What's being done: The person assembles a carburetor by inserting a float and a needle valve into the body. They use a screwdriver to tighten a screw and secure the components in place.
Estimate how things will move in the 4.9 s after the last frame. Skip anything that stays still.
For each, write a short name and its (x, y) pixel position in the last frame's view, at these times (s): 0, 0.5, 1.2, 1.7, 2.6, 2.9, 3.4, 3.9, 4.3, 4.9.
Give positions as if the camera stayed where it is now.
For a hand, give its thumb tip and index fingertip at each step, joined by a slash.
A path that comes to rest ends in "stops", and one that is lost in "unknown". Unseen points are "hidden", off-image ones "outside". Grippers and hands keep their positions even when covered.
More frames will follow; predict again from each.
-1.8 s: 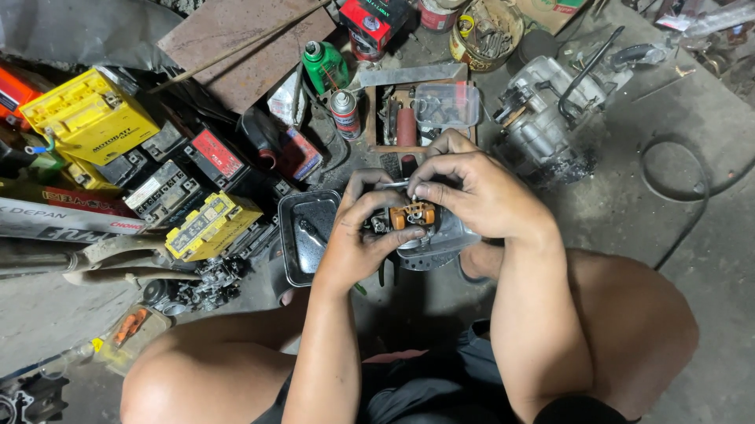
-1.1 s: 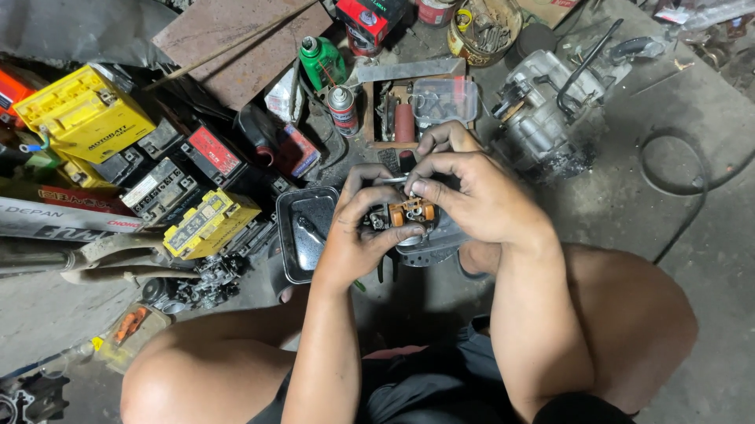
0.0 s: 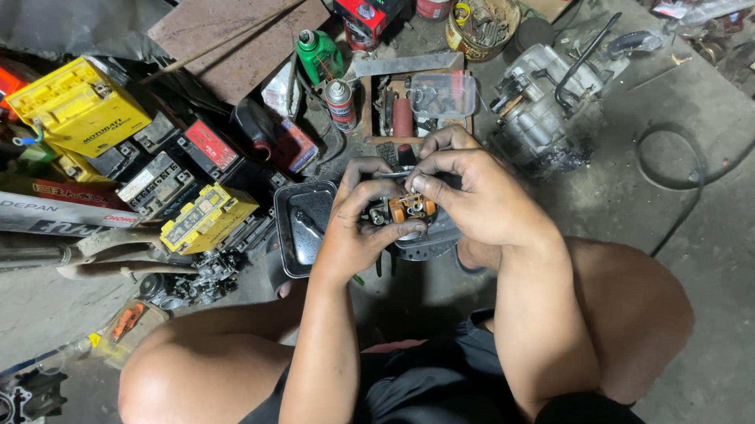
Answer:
orange carburetor float: (412, 207) (412, 209) (417, 212) (421, 216) (424, 220) (422, 217) stops
right hand: (416, 184)/(415, 187) (416, 186)/(415, 191) (422, 192)/(416, 193) (425, 198)/(418, 201) (421, 202)/(414, 203) (423, 197)/(417, 200) (420, 202)/(419, 204) (422, 202)/(419, 202) (419, 203)/(416, 204) (422, 197)/(416, 198)

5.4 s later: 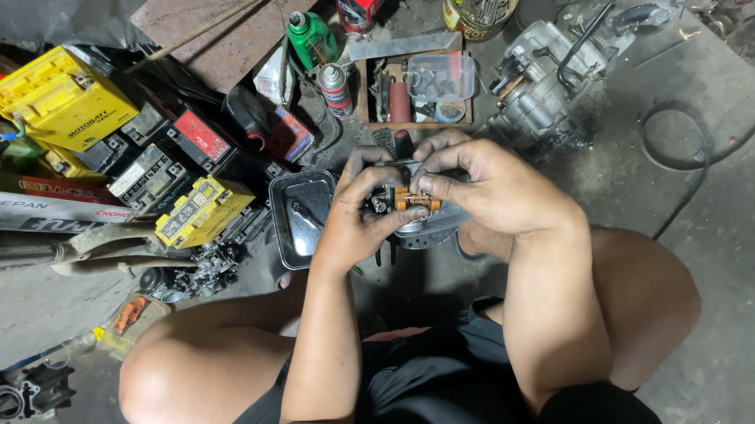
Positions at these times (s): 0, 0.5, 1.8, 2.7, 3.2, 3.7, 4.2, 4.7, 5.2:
orange carburetor float: (416, 200) (418, 201) (409, 188) (402, 184) stops
left hand: (421, 210)/(400, 186) (422, 211)/(401, 187) (416, 202)/(390, 180) (414, 208)/(382, 163) (413, 211)/(382, 167) stops
right hand: (418, 186)/(410, 185) (422, 190)/(415, 189) (434, 192)/(428, 165) (420, 199)/(413, 169) (416, 201)/(413, 169) (418, 200)/(415, 168) (424, 200)/(412, 165) (431, 201)/(415, 169) (425, 204)/(415, 165)

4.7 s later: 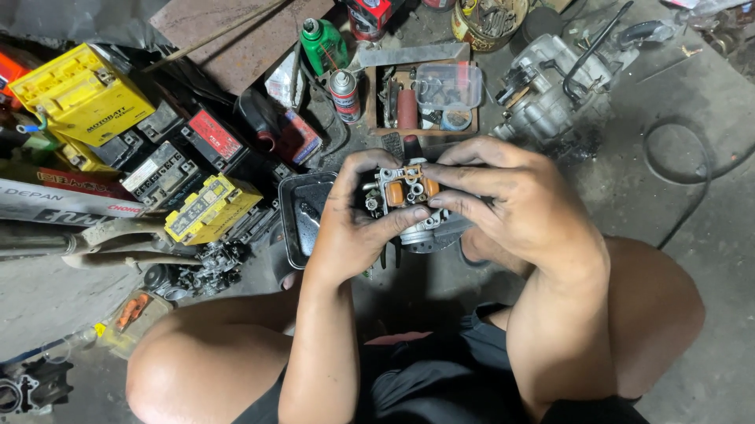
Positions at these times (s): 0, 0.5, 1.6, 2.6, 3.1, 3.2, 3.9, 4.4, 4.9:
orange carburetor float: (412, 188) (414, 188) (417, 198) (417, 197) (418, 196) (419, 198) stops
left hand: (425, 210)/(395, 169) (425, 210)/(395, 171) (430, 223)/(402, 179) (429, 219)/(406, 181) (428, 218)/(398, 171) (430, 226)/(400, 173) (430, 224)/(407, 188) (431, 231)/(390, 166) (435, 230)/(396, 173)
right hand: (442, 202)/(428, 170) (436, 204)/(428, 165) (437, 210)/(423, 171) (435, 210)/(425, 166) (435, 208)/(422, 175) (437, 210)/(422, 177) (436, 212)/(424, 175) (435, 216)/(421, 184) (437, 218)/(419, 184)

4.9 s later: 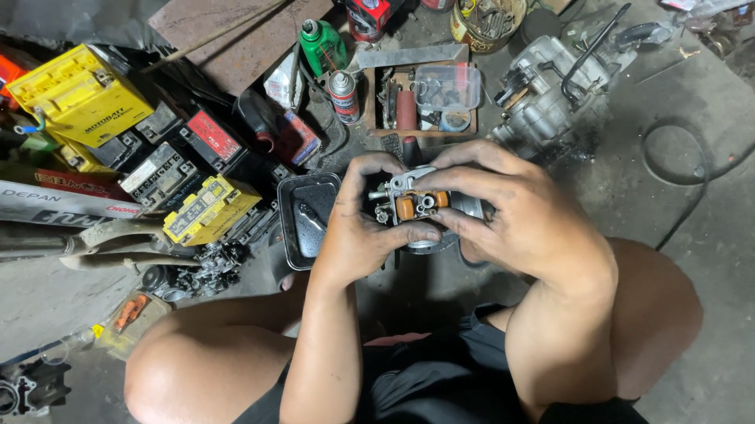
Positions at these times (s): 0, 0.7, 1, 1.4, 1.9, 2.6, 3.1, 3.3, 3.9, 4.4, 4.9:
silver carburetor body: (412, 203) (414, 210) (415, 211) (414, 210) (410, 207) (399, 201) (388, 196) (388, 198) (397, 200) (411, 195) (409, 196)
orange carburetor float: (422, 204) (422, 210) (424, 211) (421, 213) (420, 209) (410, 196) (399, 192) (400, 194) (405, 205) (422, 204) (423, 198)
left hand: (434, 231)/(396, 174) (399, 194)/(393, 177) (403, 197)/(389, 179) (401, 198)/(381, 182) (405, 193)/(378, 175) (394, 183)/(371, 168) (384, 176)/(354, 165) (387, 181)/(357, 167) (390, 186)/(364, 167) (409, 186)/(378, 140) (415, 182)/(398, 153)
right hand: (437, 219)/(419, 185) (433, 196)/(427, 175) (434, 199)/(426, 176) (427, 202)/(422, 179) (424, 195)/(418, 172) (421, 191)/(406, 158) (405, 229)/(400, 150) (403, 205)/(393, 145) (405, 190)/(389, 157) (422, 186)/(415, 164) (426, 178)/(410, 156)

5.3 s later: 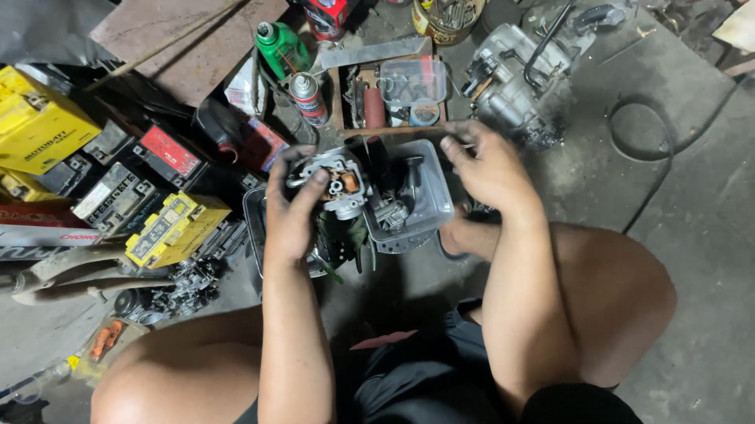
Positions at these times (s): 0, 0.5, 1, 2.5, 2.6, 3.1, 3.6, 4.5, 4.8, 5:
red and black screwdriver: (377, 157) (377, 157) (377, 157) (427, 102) (427, 107) (412, 133) (384, 125) stops
silver carburetor float bowl: (390, 214) (391, 212) (427, 198) (413, 202) stops
black wire brush: (356, 145) (356, 145) (356, 145) (356, 145) (356, 145) (356, 145) (362, 156) (401, 159) (374, 167) (359, 165)
left hand: (324, 170)/(311, 147) (328, 173)/(314, 154) (343, 171)/(328, 151) (338, 166)/(324, 149) (339, 166)/(325, 150) (340, 166)/(325, 154) (323, 163)/(310, 149) (317, 162)/(305, 151) (322, 163)/(311, 153) (326, 162)/(312, 152)
right hand: (448, 142)/(448, 130) (404, 222)/(396, 201) (433, 201)/(429, 191) (420, 137)/(433, 130) (428, 137)/(440, 132) (417, 166)/(432, 157) (385, 164)/(392, 162) (410, 185)/(415, 177) (377, 197)/(381, 191) (378, 191)/(377, 192)

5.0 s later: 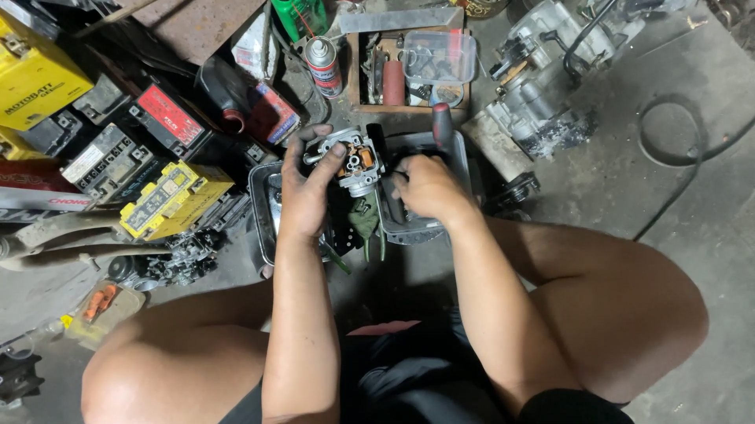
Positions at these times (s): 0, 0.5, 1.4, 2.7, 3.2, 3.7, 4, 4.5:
silver carburetor float bowl: (439, 201) (439, 201) (427, 180) (422, 204) stops
black diaphragm slide: (434, 167) (434, 167) hidden (452, 159) (461, 186) (432, 196) stops
right hand: (394, 180)/(392, 180) (439, 200)/(432, 177) (442, 180)/(447, 170) (456, 154)/(452, 145) (474, 184)/(472, 175) (448, 205)/(438, 206) (461, 177)/(448, 177) (439, 172)/(423, 161)

